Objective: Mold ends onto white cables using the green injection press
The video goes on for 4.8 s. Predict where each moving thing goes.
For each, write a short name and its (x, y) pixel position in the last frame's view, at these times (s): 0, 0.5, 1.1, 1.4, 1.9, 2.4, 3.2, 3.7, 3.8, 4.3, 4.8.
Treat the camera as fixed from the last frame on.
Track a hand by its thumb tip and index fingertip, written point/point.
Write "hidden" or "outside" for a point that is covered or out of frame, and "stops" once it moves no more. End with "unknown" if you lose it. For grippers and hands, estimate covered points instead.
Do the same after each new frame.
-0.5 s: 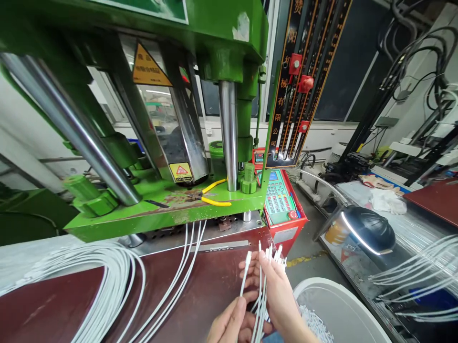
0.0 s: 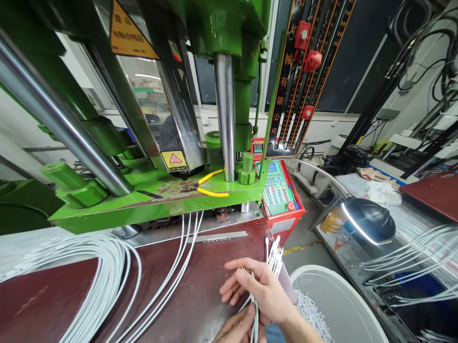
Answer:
slotted metal fixture bar: (220, 236) (220, 236) (220, 236) (220, 236) (220, 236) (215, 238) (227, 261) (224, 263) stops
bunch of four white cables: (254, 314) (252, 319) (247, 329) (238, 326) (231, 321) (216, 319) (227, 322) (225, 325) stops
right hand: (242, 265)/(229, 267) (242, 281)/(233, 269) (235, 302)/(224, 286) (235, 298)/(225, 273) (214, 283)/(205, 276) (226, 241)/(229, 237) (231, 263)/(223, 256) (229, 268)/(222, 257) (229, 269)/(221, 258) (231, 269)/(221, 260) (232, 271)/(221, 262)

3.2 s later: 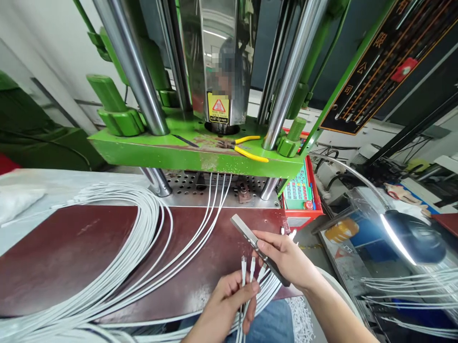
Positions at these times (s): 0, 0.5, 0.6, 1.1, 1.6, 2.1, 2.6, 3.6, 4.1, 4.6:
bunch of four white cables: (247, 291) (244, 292) (244, 293) (243, 294) (241, 294) (246, 288) (252, 293) (248, 293) (252, 290) (257, 296)
left hand: (260, 278)/(256, 298) (262, 276)/(257, 294) (263, 277)/(259, 295) (257, 275)/(250, 291) (258, 272)/(250, 290) (248, 266)/(251, 272) (256, 277)/(255, 284) (253, 269)/(251, 284) (255, 270)/(254, 284) (261, 274)/(257, 290)
right hand: (257, 242)/(247, 233) (254, 246)/(245, 234) (254, 247)/(245, 235) (258, 247)/(246, 237) (257, 249)/(245, 238) (267, 243)/(256, 234) (266, 247)/(254, 237) (263, 250)/(250, 238) (262, 249)/(249, 238) (266, 254)/(252, 243)

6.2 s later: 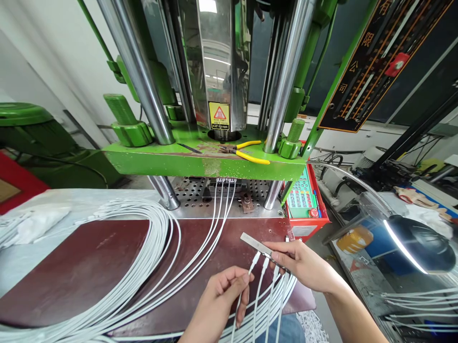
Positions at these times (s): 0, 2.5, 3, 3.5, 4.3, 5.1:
slotted metal fixture bar: (260, 248) (241, 252) stops
slotted metal fixture bar: hidden hidden (237, 247) (233, 257) (240, 256) (264, 267)
bunch of four white cables: (259, 300) (244, 281) stops
bunch of four white cables: (218, 226) (213, 223) (236, 295) (237, 316) (234, 320) (256, 314)
white plastic runner scrap: hidden hidden (236, 252) (239, 263) (236, 273) hidden
left hand: (252, 271)/(251, 286) (225, 207)/(232, 211) (207, 230)/(219, 244) (219, 238)/(224, 260) (229, 242)/(231, 264) (243, 240)/(245, 263)

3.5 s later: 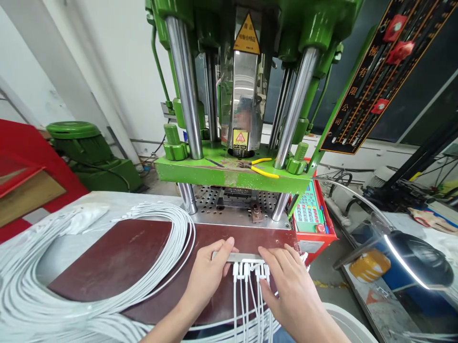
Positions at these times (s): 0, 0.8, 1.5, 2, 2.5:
slotted metal fixture bar: (245, 257) (251, 257) (272, 268) (264, 238) (257, 223)
bunch of four white cables: (248, 305) (246, 309) (265, 305) (266, 285) (156, 266)
white plastic runner scrap: (250, 263) (247, 272) hidden hidden hidden
left hand: (235, 239)/(237, 259) (242, 243)/(242, 264) (255, 242)/(255, 264) (275, 293)/(282, 298) (154, 251)/(187, 262)
right hand: (270, 277)/(258, 250) (252, 283)/(247, 253) (323, 296)/(316, 285) (273, 242)/(267, 244) (258, 226)/(260, 227)

